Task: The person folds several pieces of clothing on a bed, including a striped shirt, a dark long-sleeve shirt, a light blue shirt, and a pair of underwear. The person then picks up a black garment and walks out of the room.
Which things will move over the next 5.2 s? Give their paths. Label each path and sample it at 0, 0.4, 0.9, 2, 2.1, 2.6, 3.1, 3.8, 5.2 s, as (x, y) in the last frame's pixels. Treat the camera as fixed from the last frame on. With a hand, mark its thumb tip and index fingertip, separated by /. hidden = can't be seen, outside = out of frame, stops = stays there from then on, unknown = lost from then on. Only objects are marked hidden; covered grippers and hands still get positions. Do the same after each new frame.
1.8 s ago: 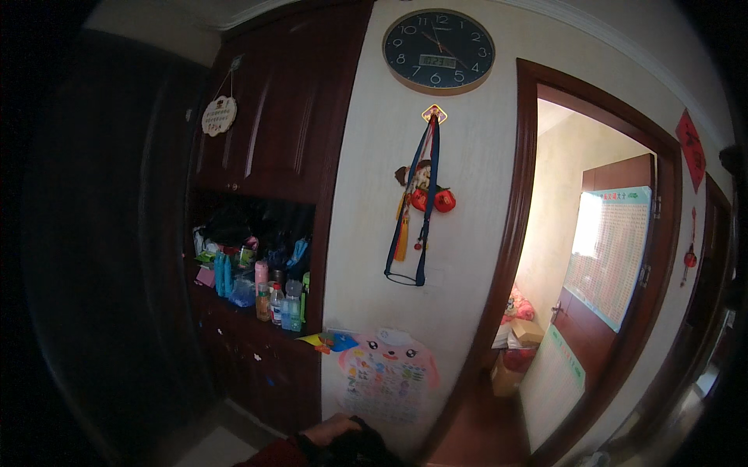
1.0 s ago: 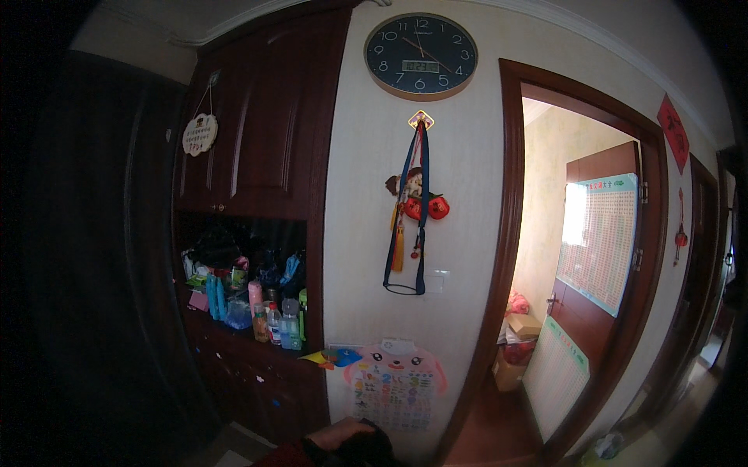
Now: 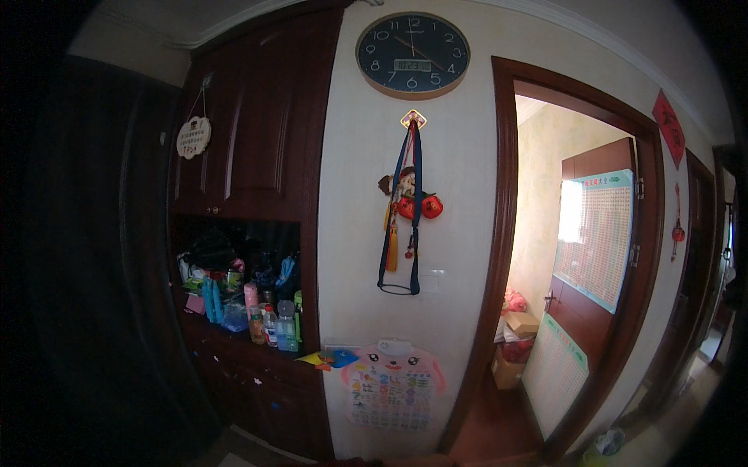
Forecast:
black long-sleeve shirt with white lettering: (399, 458) (425, 461) (460, 462) (523, 449) (528, 447) outside (525, 466) outside (559, 367)
left hand: outside outside outside (489, 438)/(499, 434) (502, 431)/(521, 422) (539, 464)/(543, 458) outside (541, 458)/(542, 459) (555, 365)/(554, 366)
right hand: outside/(449, 463) outside (513, 466)/(511, 459) (576, 436)/(576, 429) (576, 437)/(578, 429) (519, 464)/(512, 466) outside outside (553, 377)/(554, 366)

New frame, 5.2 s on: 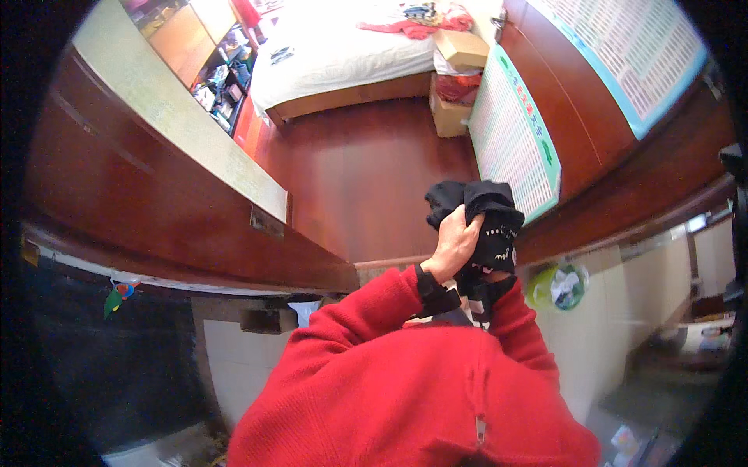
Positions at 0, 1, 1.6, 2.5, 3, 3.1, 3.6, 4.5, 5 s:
black long-sleeve shirt with white lettering: (485, 222) (417, 95) (360, 59) (355, 24) (343, 8) (338, 5) (338, 0) outside outside
left hand: (478, 212)/(478, 208) (399, 85)/(397, 91) (366, 54)/(359, 68) (347, 16)/(348, 23) (343, 3)/(341, 11) (340, 0)/(336, 7) outside outside outside

